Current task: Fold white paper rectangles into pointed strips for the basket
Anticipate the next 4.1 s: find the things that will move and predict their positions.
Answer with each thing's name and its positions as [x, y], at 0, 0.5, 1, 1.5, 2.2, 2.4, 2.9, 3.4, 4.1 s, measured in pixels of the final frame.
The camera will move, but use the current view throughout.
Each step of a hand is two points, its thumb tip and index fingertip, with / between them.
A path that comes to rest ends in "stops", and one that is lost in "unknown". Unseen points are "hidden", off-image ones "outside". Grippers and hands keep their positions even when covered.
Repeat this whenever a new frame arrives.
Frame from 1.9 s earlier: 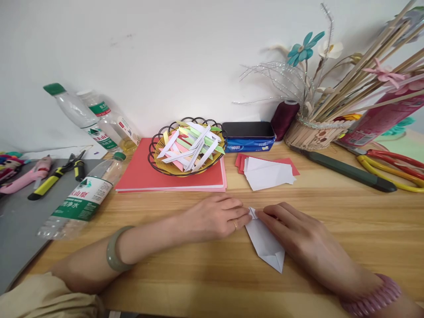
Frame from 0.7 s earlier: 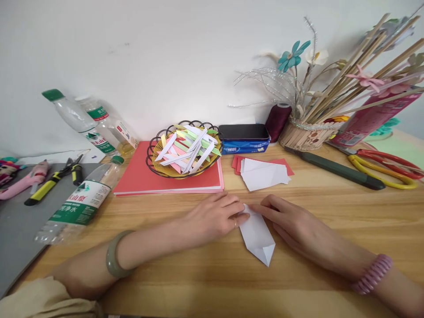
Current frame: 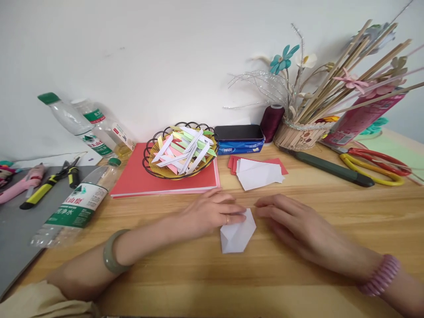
white paper folded into a pointed strip: [238, 231] [243, 217] [242, 216] [242, 212] stops
left hand: [230, 216]/[245, 218] [238, 230]/[233, 227] [233, 222]/[232, 229] [237, 218]/[234, 225] [228, 217]/[229, 223] [228, 217]/[229, 221] [232, 215]/[232, 221] [241, 218]/[248, 217] [226, 236]/[234, 230]
right hand: [269, 221]/[254, 218] [269, 226]/[259, 224] [262, 217]/[261, 223] [257, 209]/[263, 219] [258, 201]/[260, 215] [259, 202]/[260, 216] [262, 202]/[258, 212] [260, 202]/[265, 213] [277, 228]/[253, 222]

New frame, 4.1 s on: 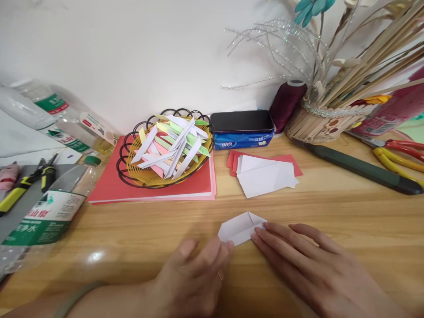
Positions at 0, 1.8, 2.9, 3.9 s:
white paper folded into a pointed strip: [242, 229] [256, 236] [251, 235] [249, 229]
left hand: [220, 262]/[231, 249] [250, 261]/[247, 237] [240, 241]/[237, 245] [230, 230]/[232, 235]
right hand: [289, 265]/[255, 244] [286, 308]/[246, 283] [278, 249]/[273, 249] [267, 226]/[267, 235]

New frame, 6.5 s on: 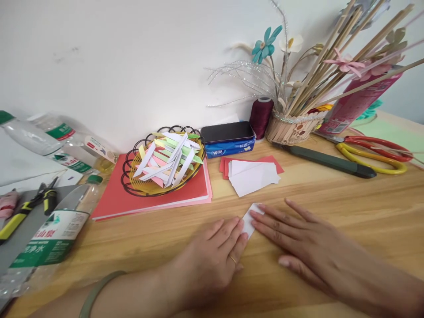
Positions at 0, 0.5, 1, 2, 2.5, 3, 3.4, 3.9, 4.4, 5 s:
white paper folded into a pointed strip: [249, 223] [247, 226] [247, 226] [243, 229] [242, 227] [247, 224] [243, 220] [242, 225] stops
left hand: [245, 261]/[247, 235] [243, 265]/[248, 240] [246, 264]/[242, 248] [235, 226]/[233, 234] [231, 223]/[226, 226] [226, 221]/[237, 221] [240, 230]/[240, 228] [235, 261]/[238, 235] stops
right hand: [276, 257]/[252, 222] [265, 260]/[246, 218] [268, 245]/[252, 209] [254, 225]/[255, 233] [249, 218]/[255, 224] [263, 208]/[266, 216] [261, 242]/[242, 217] [260, 250]/[243, 216] [255, 273]/[237, 227] [258, 247]/[239, 216]

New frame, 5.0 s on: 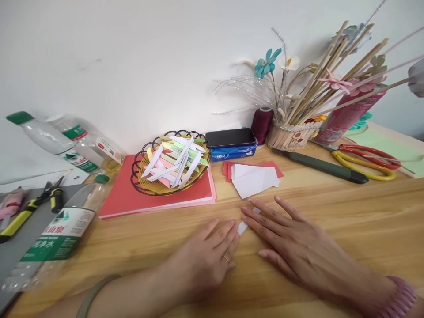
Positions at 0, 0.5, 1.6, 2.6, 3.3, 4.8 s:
white paper folded into a pointed strip: [242, 227] [246, 222] [246, 221] [243, 222] [236, 218] [175, 168]
left hand: [237, 261]/[240, 235] [238, 237]/[242, 229] [226, 244]/[234, 237] [228, 240]/[228, 241] [229, 221]/[228, 222] [229, 223]/[235, 228]
right hand: [260, 245]/[242, 216] [268, 238]/[252, 204] [273, 240]/[254, 213] [275, 226]/[257, 205] [256, 217]/[255, 220] [229, 155]/[221, 155]

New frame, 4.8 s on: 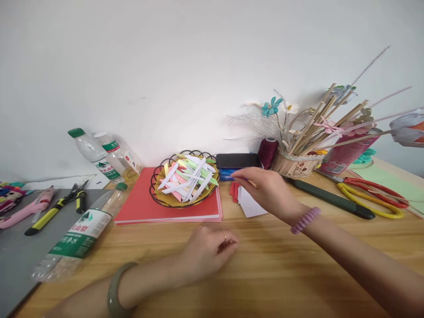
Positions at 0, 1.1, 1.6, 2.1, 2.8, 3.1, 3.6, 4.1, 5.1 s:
white paper rectangle: [252, 205] [249, 247] [252, 241] [247, 235] [245, 229] [244, 227] [245, 230] [244, 237] [246, 241]
left hand: [233, 243]/[238, 249] [242, 256]/[239, 260] [239, 247]/[243, 245] [228, 245]/[229, 250] [225, 241]/[227, 247] [224, 239]/[226, 247] [223, 242]/[226, 250] [231, 257]/[248, 246] [226, 272]/[238, 251]
right hand: [237, 179]/[230, 178] [268, 259]/[260, 260] [273, 246]/[273, 253] [270, 240]/[275, 252] [267, 234]/[276, 248] [266, 233]/[276, 247] [267, 234]/[279, 246] [266, 264]/[254, 245] [261, 293]/[244, 252]

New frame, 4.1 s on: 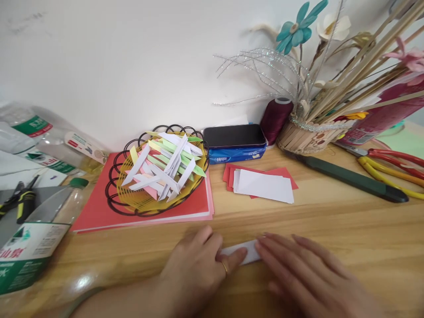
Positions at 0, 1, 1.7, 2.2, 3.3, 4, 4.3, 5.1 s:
white paper rectangle: [244, 253] [245, 250] [247, 251] [246, 251] [241, 252] [237, 252] [229, 265] [254, 281]
left hand: [226, 260]/[247, 247] [220, 283]/[234, 256] [210, 295]/[217, 265] [215, 297]/[220, 267] [212, 269]/[219, 264] [203, 270]/[214, 264] [192, 272]/[196, 277] [249, 262]/[252, 254]
right hand: [273, 280]/[257, 252] [263, 308]/[243, 261] [288, 296]/[272, 249] outside/[227, 276] [309, 311]/[291, 262] [295, 299]/[272, 258] [300, 293]/[278, 257] [317, 317]/[274, 281]

